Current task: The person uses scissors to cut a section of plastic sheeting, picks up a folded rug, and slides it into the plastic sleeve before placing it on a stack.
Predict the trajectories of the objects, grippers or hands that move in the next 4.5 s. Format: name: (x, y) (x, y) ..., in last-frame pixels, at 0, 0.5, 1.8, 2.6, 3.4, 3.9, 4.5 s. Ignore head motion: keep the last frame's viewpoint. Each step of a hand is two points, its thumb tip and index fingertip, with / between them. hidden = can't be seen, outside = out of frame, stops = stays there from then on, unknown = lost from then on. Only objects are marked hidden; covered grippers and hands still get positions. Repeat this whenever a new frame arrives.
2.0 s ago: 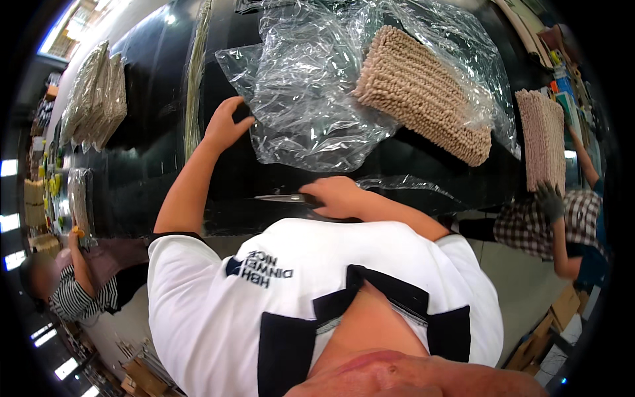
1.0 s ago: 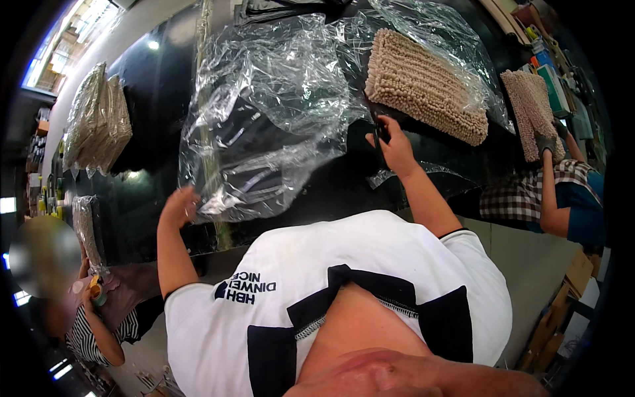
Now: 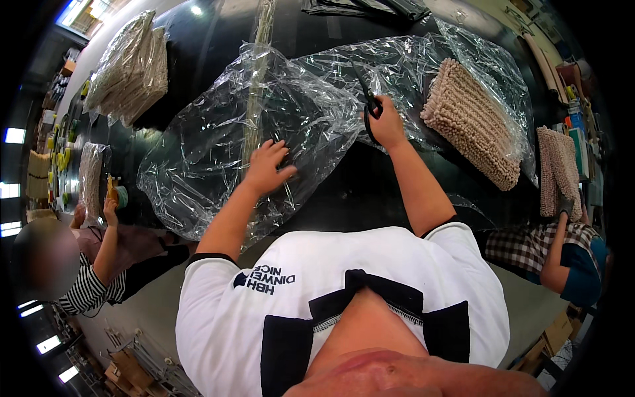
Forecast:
black-handled scissors: (370, 101) (397, 182) (394, 224) (402, 236) (404, 289) (395, 301) (395, 298)
large crumpled clear plastic bag: (248, 144) (298, 150) (305, 175) (305, 175) (306, 191) (310, 193) (313, 195)
left hand: (288, 165)/(283, 144) (302, 63)/(298, 64) (362, 80)/(365, 77) (381, 226)/(380, 212) (379, 253)/(379, 252) (389, 261)/(385, 258) (392, 270)/(389, 266)
right hand: (364, 114)/(377, 101) (379, 184)/(400, 169) (384, 228)/(399, 219) (391, 238)/(406, 229) (393, 295)/(403, 282) (382, 309)/(398, 291) (383, 306)/(394, 294)

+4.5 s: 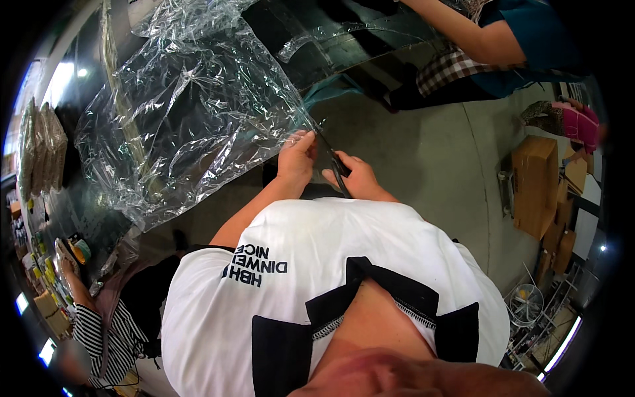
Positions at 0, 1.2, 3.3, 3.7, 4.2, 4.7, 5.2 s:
black-handled scissors: (334, 159) (325, 155) (315, 139) (312, 137) (312, 136) (307, 127) (304, 118)
left hand: (311, 134)/(306, 133) (305, 140)/(302, 138) (304, 140)/(312, 134) (306, 144)/(311, 138) (306, 150)/(312, 145) (306, 161)/(309, 155) (304, 170)/(307, 165)
right hand: (326, 174)/(332, 157) (319, 165)/(316, 155) (307, 145)/(305, 147) (303, 142)/(302, 141) (301, 140)/(302, 139) (295, 132)/(296, 134) (288, 117)/(290, 122)

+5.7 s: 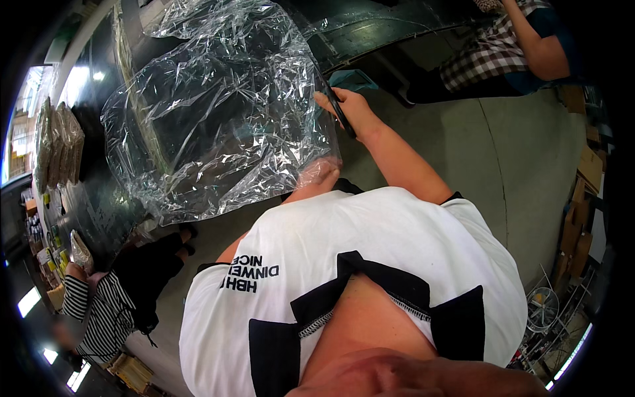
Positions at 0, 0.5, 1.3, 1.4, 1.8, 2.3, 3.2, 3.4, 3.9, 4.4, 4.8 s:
black-handled scissors: (331, 97) (324, 88) (320, 72) (318, 69) (327, 71) (341, 72) (348, 53) (346, 42) (344, 37) (340, 31) (342, 29)
large crumpled clear plastic bag: (220, 119) (221, 116) (221, 114) (233, 104) (233, 104) (269, 73) (275, 59) (272, 55) (264, 55) (265, 49) (262, 48)
left hand: (336, 175)/(337, 170) (335, 177)/(335, 175) (329, 175)/(333, 167) (317, 201)/(322, 195) (232, 62)/(227, 33) (291, 3)/outside outside outside outside outside outside
right hand: (315, 95)/(317, 99) (308, 86)/(311, 94) (305, 76)/(317, 75) (303, 74)/(314, 70) (314, 78)/(329, 61) (330, 84)/(343, 64) (338, 66)/(350, 44) (332, 55)/(346, 32) (330, 48)/(344, 28) (328, 43)/(340, 19) (333, 45)/(344, 19)

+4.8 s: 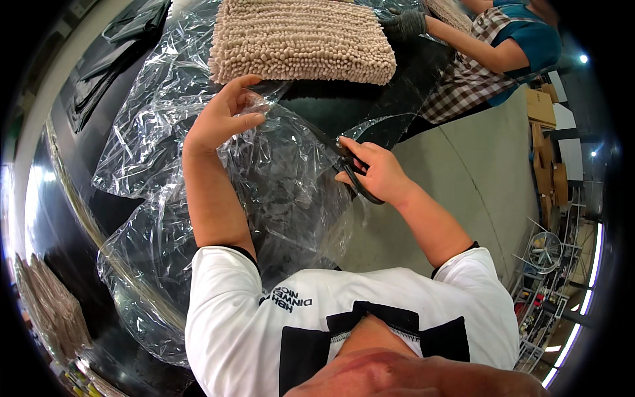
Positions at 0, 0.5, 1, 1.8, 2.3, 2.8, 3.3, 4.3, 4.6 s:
black-handled scissors: (345, 157) (338, 160) (323, 158) (311, 150) (303, 133) (310, 139) (303, 124) (297, 116) (300, 119)
left hand: (262, 114)/(260, 81) (257, 109)/(253, 79) (252, 107)/(246, 79) (253, 109)/(249, 77) (254, 102)/(246, 75) (253, 103)/(242, 73) (257, 102)/(246, 74) (265, 109)/(245, 74) (265, 111)/(247, 75)
right hand: (341, 181)/(343, 140) (340, 193)/(342, 147) (328, 186)/(330, 149) (319, 175)/(324, 136) (318, 167)/(323, 125) (320, 163)/(324, 126) (312, 156)/(317, 115) (315, 148)/(315, 115) (316, 148)/(318, 116)

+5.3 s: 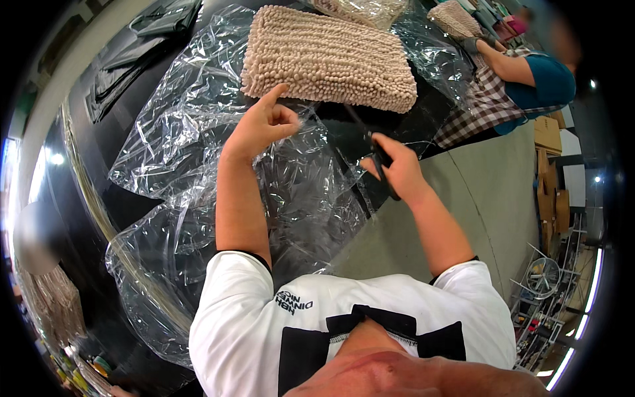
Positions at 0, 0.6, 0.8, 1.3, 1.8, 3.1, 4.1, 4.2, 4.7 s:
black-handled scissors: (377, 151) (359, 175) (346, 189) (341, 186) stops
large crumpled clear plastic bag: (278, 218) (242, 218) (226, 221) (218, 151) (285, 70) (416, 60) stops
flat clear plastic bag: (184, 117) (184, 117) (184, 117) hidden hidden (201, 134) (173, 215) (172, 217) (185, 217)
left hand: (295, 129)/(283, 91) (268, 98)/(272, 86) (157, 146)/(157, 139) outside outside (194, 236)/(194, 229) (170, 303)/(170, 302) (179, 304)/(165, 301) (179, 317)/(168, 315)
right hand: (361, 165)/(370, 138) (366, 184)/(363, 163) (355, 198)/(346, 176) (359, 195)/(340, 149) (388, 125)/(375, 123) (340, 88)/(333, 70) (220, 177)/(218, 138) (243, 138)/(239, 118) (272, 147)/(280, 146)

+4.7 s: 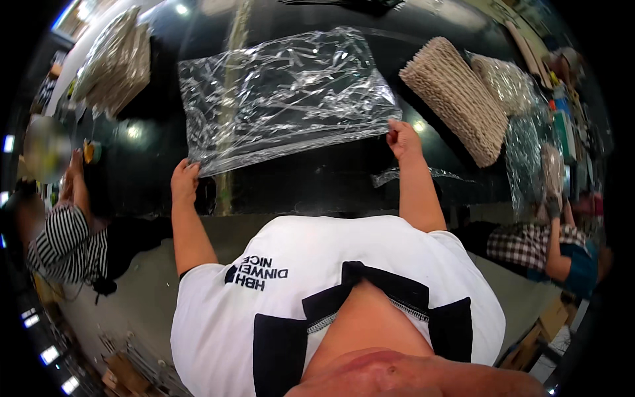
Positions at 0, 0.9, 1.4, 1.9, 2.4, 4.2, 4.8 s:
flat clear plastic bag: (288, 99) (291, 120) (319, 128) (328, 135) (310, 136) (303, 113) (303, 113)
left hand: (196, 166)/(189, 158) (338, 45)/(333, 41) (366, 47)/(364, 43) (316, 45)/(315, 43) (252, 66)/(241, 49) (324, 194)/(326, 165) (345, 171)/(340, 139)
right hand: (389, 118)/(395, 123) (358, 184)/(368, 167) (392, 194)/(399, 185) (422, 162)/(428, 152) (418, 146)/(422, 138) (390, 177)/(401, 155) (418, 197)/(421, 186)

